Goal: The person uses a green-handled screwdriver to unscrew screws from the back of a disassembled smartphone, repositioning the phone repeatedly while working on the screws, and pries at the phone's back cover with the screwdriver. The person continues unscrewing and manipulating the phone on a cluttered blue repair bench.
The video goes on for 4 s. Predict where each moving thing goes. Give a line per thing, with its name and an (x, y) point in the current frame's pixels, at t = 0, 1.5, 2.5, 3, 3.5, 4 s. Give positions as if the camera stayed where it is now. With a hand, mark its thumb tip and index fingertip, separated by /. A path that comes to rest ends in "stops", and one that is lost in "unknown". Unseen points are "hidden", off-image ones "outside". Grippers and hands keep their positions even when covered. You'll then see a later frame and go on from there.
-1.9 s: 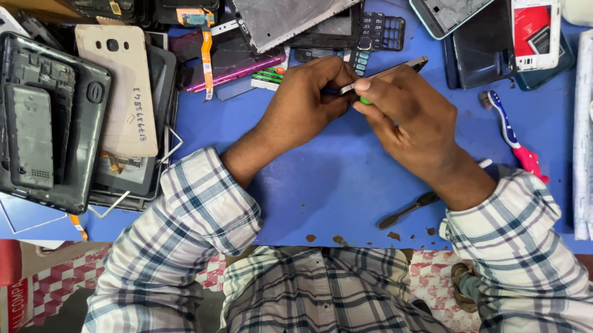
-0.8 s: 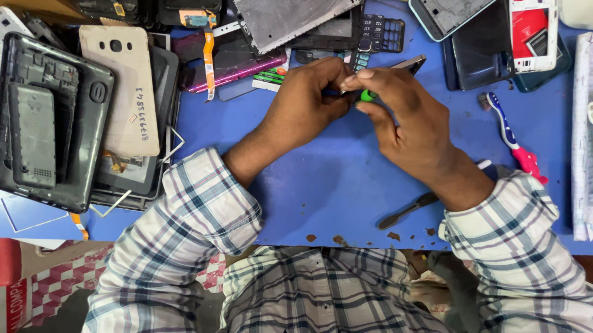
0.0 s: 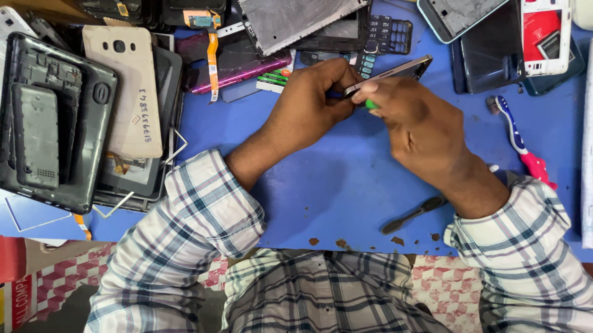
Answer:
disassembled smartphone with metal frame: (387, 78) (373, 78) (372, 72) (372, 72) (385, 69) (381, 76)
green and black screwdriver: (372, 104) (432, 91) (431, 103) (437, 102) (461, 84) (427, 78)
left hand: (354, 104)/(350, 93) (347, 77)/(356, 56) (339, 70)/(352, 50) (343, 73)/(354, 50) (350, 81)/(358, 54) (349, 85)/(359, 60)
right hand: (379, 106)/(370, 87) (418, 95)/(475, 68) (420, 107)/(477, 90) (428, 104)/(486, 84) (442, 88)/(506, 60) (422, 81)/(472, 47)

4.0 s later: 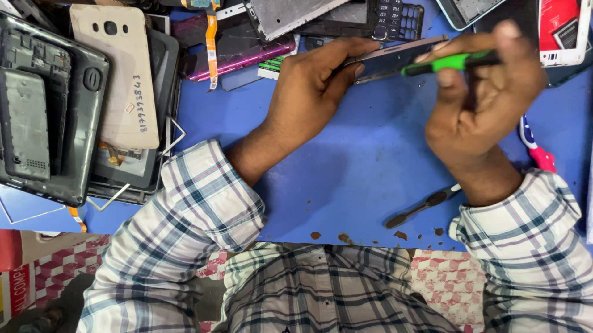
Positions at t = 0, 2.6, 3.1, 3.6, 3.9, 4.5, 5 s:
disassembled smartphone with metal frame: (394, 61) hidden hidden (404, 40) (399, 42) stops
green and black screwdriver: (447, 63) hidden hidden (408, 55) (406, 60) (398, 66) (399, 68)

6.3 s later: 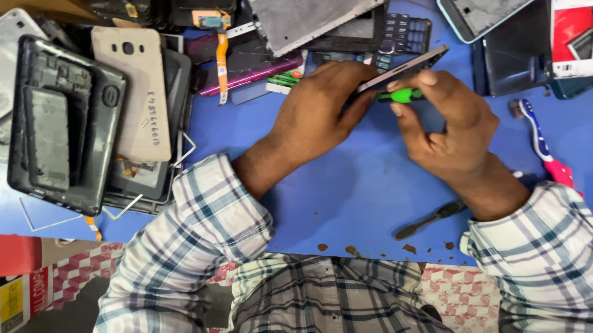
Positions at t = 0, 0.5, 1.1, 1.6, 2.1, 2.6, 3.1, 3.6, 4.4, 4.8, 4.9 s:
disassembled smartphone with metal frame: (398, 75) (399, 72) (414, 68) (408, 73) (400, 69) (400, 70) (402, 71) (402, 77) (409, 83) (409, 79) (403, 73)
green and black screwdriver: (401, 95) (395, 97) (395, 99) (396, 95) (390, 93) (389, 94) (389, 98) (392, 102) (397, 107) (398, 108) (400, 103)
left hand: (372, 95)/(372, 76) (370, 95)/(372, 65) (400, 114)/(395, 109) outside outside outside outside outside (370, 233)/(375, 203) (364, 98)/(345, 84) (365, 98)/(350, 85)
right hand: (392, 100)/(422, 73) (389, 103)/(410, 79) (389, 106)/(411, 85) (388, 104)/(408, 77) (382, 104)/(399, 78) (382, 105)/(398, 79) (383, 106)/(397, 82) (385, 109)/(399, 86) (391, 112)/(409, 93) (392, 112)/(411, 94) (390, 109)/(412, 88)

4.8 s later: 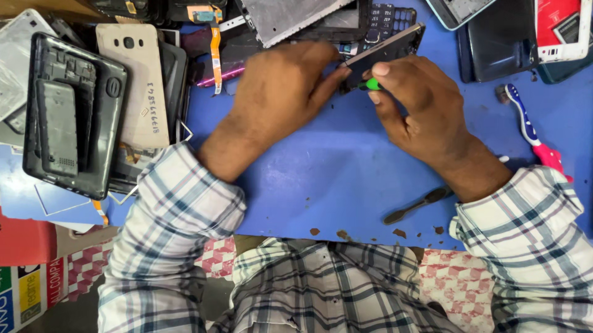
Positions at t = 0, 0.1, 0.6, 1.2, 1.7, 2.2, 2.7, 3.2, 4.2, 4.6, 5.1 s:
green and black screwdriver: (372, 84) (372, 79) (370, 78) (367, 79) (372, 75) (350, 79) (351, 79) hidden hidden hidden hidden
left hand: (343, 78)/(325, 64) (344, 78)/(330, 66) (338, 86)/(325, 75) (339, 85)/(320, 81) (341, 85)/(322, 80) (340, 92)/(327, 82) (339, 93)/(328, 84) (337, 94)/(328, 85) (338, 96)/(327, 85) (337, 96)/(325, 87) (335, 99)/(324, 90)
right hand: (369, 90)/(379, 68) (367, 87)/(379, 63) (360, 80)/(379, 53) (358, 85)/(373, 57) (363, 81)/(379, 51) (347, 92)/(354, 69) (349, 81)/(349, 66) (365, 76)/(347, 69) (361, 81)/(351, 69) (357, 80)/(344, 71) (340, 83)/(344, 62)

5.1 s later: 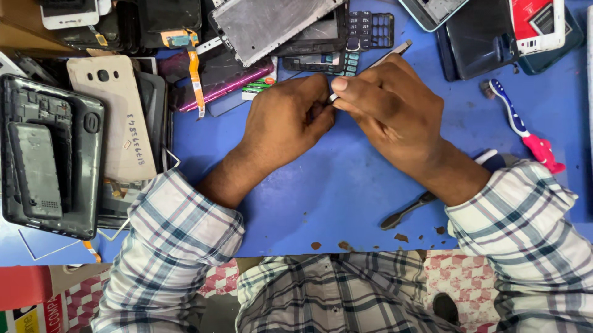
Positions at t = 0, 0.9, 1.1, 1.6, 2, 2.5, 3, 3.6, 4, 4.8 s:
disassembled smartphone with metal frame: (371, 70) (372, 74) (372, 72) (373, 73) (374, 72) (360, 75) (340, 71) (325, 57) (328, 50) (376, 86)
green and black screwdriver: hidden hidden hidden hidden hidden hidden (327, 93) (307, 74) (334, 90) (345, 102)
left hand: (329, 112)/(317, 105) (331, 113)/(320, 103) (331, 112)/(319, 103) (331, 109)/(319, 104) (331, 112)/(318, 104) (321, 114)/(309, 105) (305, 103)/(291, 101) (289, 97)/(277, 96) (282, 97)/(274, 95) (332, 106)/(332, 98)
right hand: (335, 99)/(339, 82) (355, 104)/(337, 101) (357, 104)/(337, 105) (354, 103)/(334, 100) (339, 110)/(348, 92) (338, 123)/(332, 103) (350, 110)/(317, 105) (349, 103)/(335, 92) (341, 108)/(322, 95) (360, 107)/(357, 110)

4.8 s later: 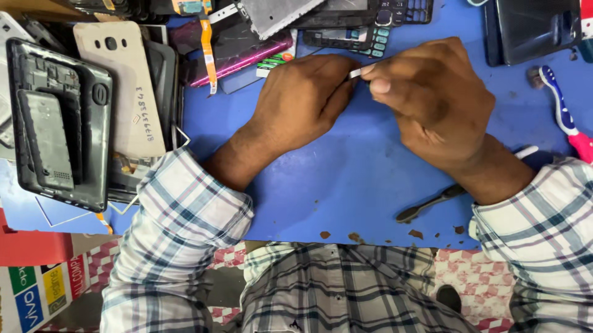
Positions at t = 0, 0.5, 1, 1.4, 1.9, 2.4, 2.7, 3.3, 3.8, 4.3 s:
green and black screwdriver: (362, 79) (369, 89) (373, 90) (375, 92) (382, 83) (373, 89) (374, 89) (368, 89) (378, 87) (373, 87)
left hand: (348, 84)/(348, 75) (352, 86)/(343, 83) stops
right hand: (379, 86)/(374, 88) (391, 86)/(378, 86) (378, 90)/(373, 87) (392, 82)/(376, 88) (377, 84)/(388, 68) (371, 88)/(378, 76) (371, 87)/(379, 74) (367, 92)/(369, 87) (368, 86)/(377, 70) (373, 87)/(373, 78)

